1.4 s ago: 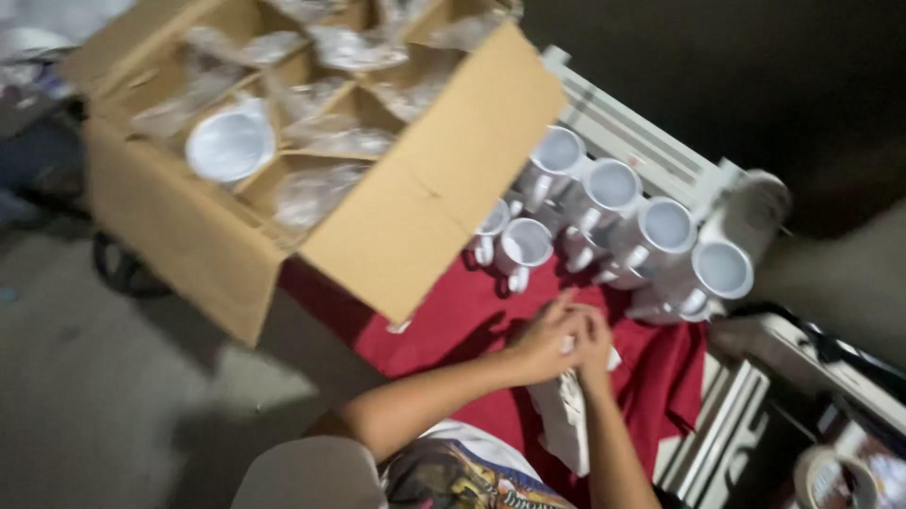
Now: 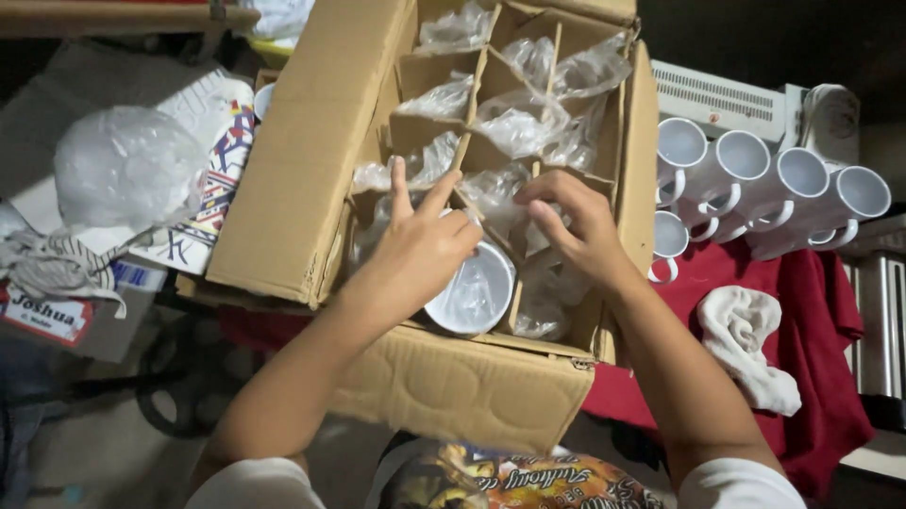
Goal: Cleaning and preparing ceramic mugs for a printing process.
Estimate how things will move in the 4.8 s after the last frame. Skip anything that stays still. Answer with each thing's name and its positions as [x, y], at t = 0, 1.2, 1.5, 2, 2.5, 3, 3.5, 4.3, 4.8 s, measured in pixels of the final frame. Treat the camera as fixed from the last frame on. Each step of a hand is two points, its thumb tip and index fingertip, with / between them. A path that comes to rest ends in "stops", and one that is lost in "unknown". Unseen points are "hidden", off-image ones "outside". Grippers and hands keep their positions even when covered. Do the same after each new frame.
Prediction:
white ceramic mug: [469, 287] [581, 145] [599, 148] [599, 140] [579, 105] [526, 60] [542, 66] [744, 289] [690, 279]
clear plastic bag: [470, 280] [609, 153] [673, 163] [637, 201] [622, 144] [573, 207] [482, 271] [595, 275] hidden
left hand: [465, 244]/[460, 239] [602, 141]/[605, 126] [670, 234]/[678, 206] [587, 91]/[561, 31] [526, 90]/[512, 108] [429, 60]/[466, 56] [461, 83]/[476, 110] [776, 327]/[741, 315] [708, 282]/[685, 294]
right hand: [530, 208]/[526, 203] [530, 212]/[615, 131] [589, 170]/[590, 185] [606, 158]/[629, 159] [617, 151]/[641, 107] [615, 230]/[626, 193] [485, 331]/[470, 317] [708, 309]/[752, 234] [682, 327]/[671, 299]

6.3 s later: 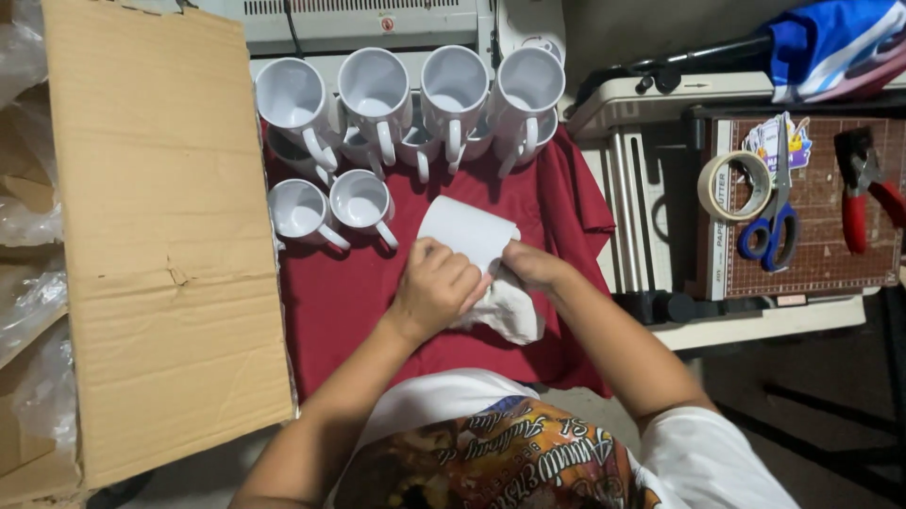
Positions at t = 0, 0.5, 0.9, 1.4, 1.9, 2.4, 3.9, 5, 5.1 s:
white ceramic mug: [467, 235] [467, 210] [451, 233] [459, 231] [462, 222] [465, 211] [473, 209] [442, 199] [427, 197]
white wiping cloth: [504, 307] [472, 298] [449, 292] [462, 312] [453, 316] [464, 316] [475, 302] [490, 287] [519, 270]
left hand: [487, 280]/[467, 283] [433, 250]/[428, 239] [444, 219]/[404, 197] [436, 213]/[409, 197] [398, 210]/[402, 195] [417, 215]/[439, 183] [417, 234]/[421, 158] [426, 221]/[427, 181] [419, 217]/[404, 176]
right hand: [490, 258]/[469, 254] [482, 235]/[465, 208] [450, 298]/[431, 274] [447, 269]/[441, 235] [459, 244]/[452, 215] [490, 217]/[462, 204] [572, 223]/[470, 185] [526, 271]/[501, 223] [555, 264]/[537, 214]

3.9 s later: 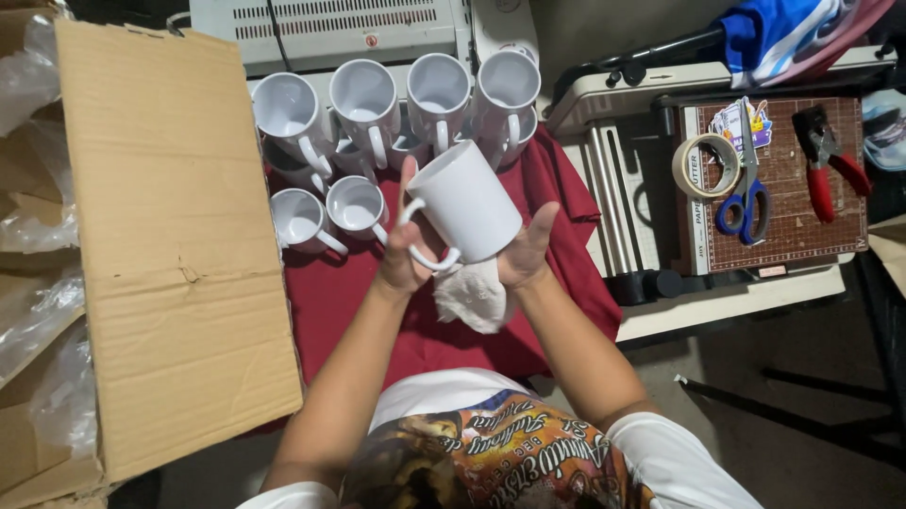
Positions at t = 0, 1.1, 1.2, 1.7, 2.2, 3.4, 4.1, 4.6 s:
white ceramic mug: [463, 202] [433, 197] [419, 196] [454, 206] [482, 245] [457, 220] [477, 190] [481, 146]
white wiping cloth: [471, 293] [486, 280] [512, 262] [493, 267] [506, 300] [489, 267] [497, 237] [477, 272]
left hand: [411, 227]/[410, 160] [419, 217]/[417, 183] [412, 213]/[395, 179] [482, 241]/[407, 185] [472, 275]/[459, 195] [427, 219]/[442, 195] [486, 225]/[437, 178] [432, 180]/[462, 171]
right hand: [558, 207]/[459, 182] [519, 260]/[491, 218] [546, 251]/[525, 206] [506, 205]/[507, 178] [494, 194]/[478, 171] [508, 194]/[499, 181] [524, 189]/[512, 170] [495, 208]/[482, 196]

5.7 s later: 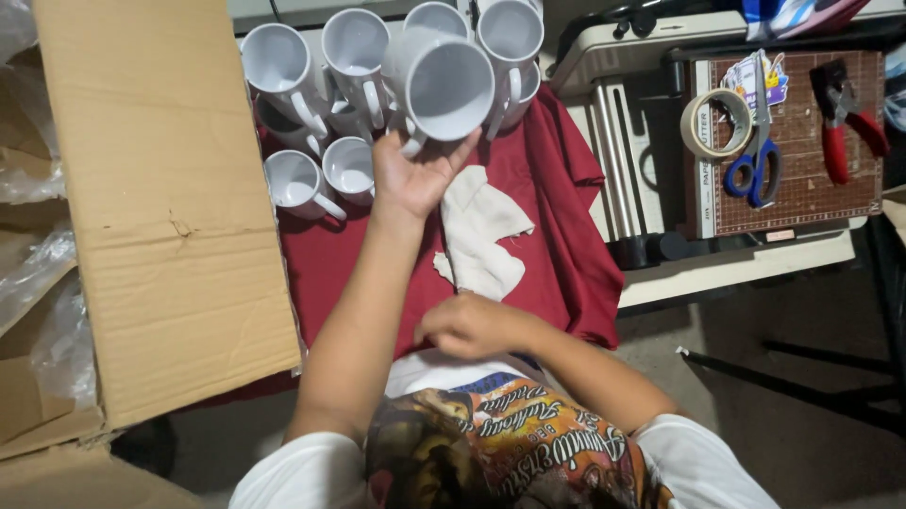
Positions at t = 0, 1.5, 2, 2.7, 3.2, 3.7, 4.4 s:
white ceramic mug: [440, 85] [464, 155] [468, 159] [445, 166] [440, 181] [481, 201] [485, 184]
white wiping cloth: [480, 233] [482, 250] [474, 246] [497, 257] [489, 200] [544, 221] [539, 181]
left hand: [412, 121]/[439, 99] [434, 188]/[450, 167] [462, 169]/[429, 140] [447, 179]/[432, 152] [474, 218]/[414, 178] [489, 244]/[465, 176] [491, 212]/[452, 166]
right hand: [441, 331]/[423, 329] [540, 187]/[472, 159] [458, 223]/[459, 177] [492, 177]/[473, 167] [496, 179]/[493, 162] [537, 167]/[521, 156] [500, 208]/[500, 176]

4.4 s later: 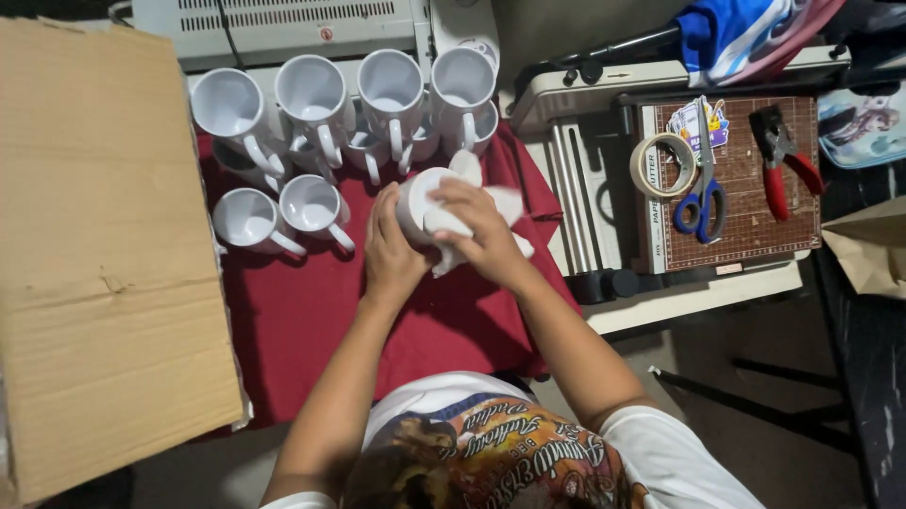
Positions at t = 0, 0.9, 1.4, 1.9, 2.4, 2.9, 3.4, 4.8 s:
white ceramic mug: [430, 206] [449, 223] [406, 200] [401, 217] [423, 209] [428, 233] [431, 233] [437, 223]
white wiping cloth: [478, 205] [524, 251] [428, 274] [484, 282] [489, 289] stops
masking tape roll: [662, 165] [662, 165] [662, 165] [662, 165] [662, 165] [662, 165] [662, 165] [393, 181]
left hand: [438, 234]/[394, 189] [464, 272]/[426, 206] [382, 205]/[422, 200] [351, 204]/[408, 198] [389, 213]/[438, 203] [414, 245]/[398, 221] [434, 252]/[407, 214] [415, 227]/[405, 207]
right hand: [440, 231]/[440, 199] [460, 179]/[433, 172] [448, 202]/[474, 157] [475, 238]/[480, 209] [407, 236]/[437, 166] [432, 268]/[425, 197] [594, 194]/[623, 172] [430, 169]/[421, 134]

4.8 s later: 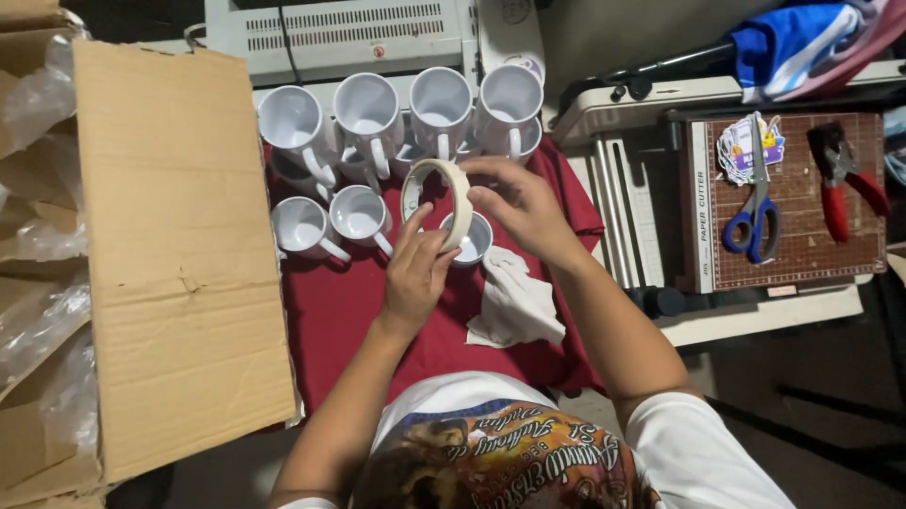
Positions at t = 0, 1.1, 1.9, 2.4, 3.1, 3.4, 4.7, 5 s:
masking tape roll: [436, 205] [508, 230] [543, 240] [494, 216] [453, 219] [452, 219] [457, 215] [453, 208]
blue-handled scissors: [757, 198] [757, 198] [777, 204] [780, 182] [556, 213] [554, 212] [494, 186] [500, 184]
left hand: [455, 250]/[446, 231] [518, 216]/[519, 197] [524, 218]/[532, 206] [481, 190]/[492, 195] [450, 199]/[454, 189] [447, 197]/[451, 195] [461, 215]/[456, 209] [466, 219]/[452, 193]
right hand: [473, 195]/[465, 160] [523, 203]/[534, 198] [758, 238]/[785, 225] [770, 225]/[799, 197] [598, 252]/[586, 200] [598, 253]/[584, 200] [476, 236]/[491, 211] [479, 227]/[494, 202]

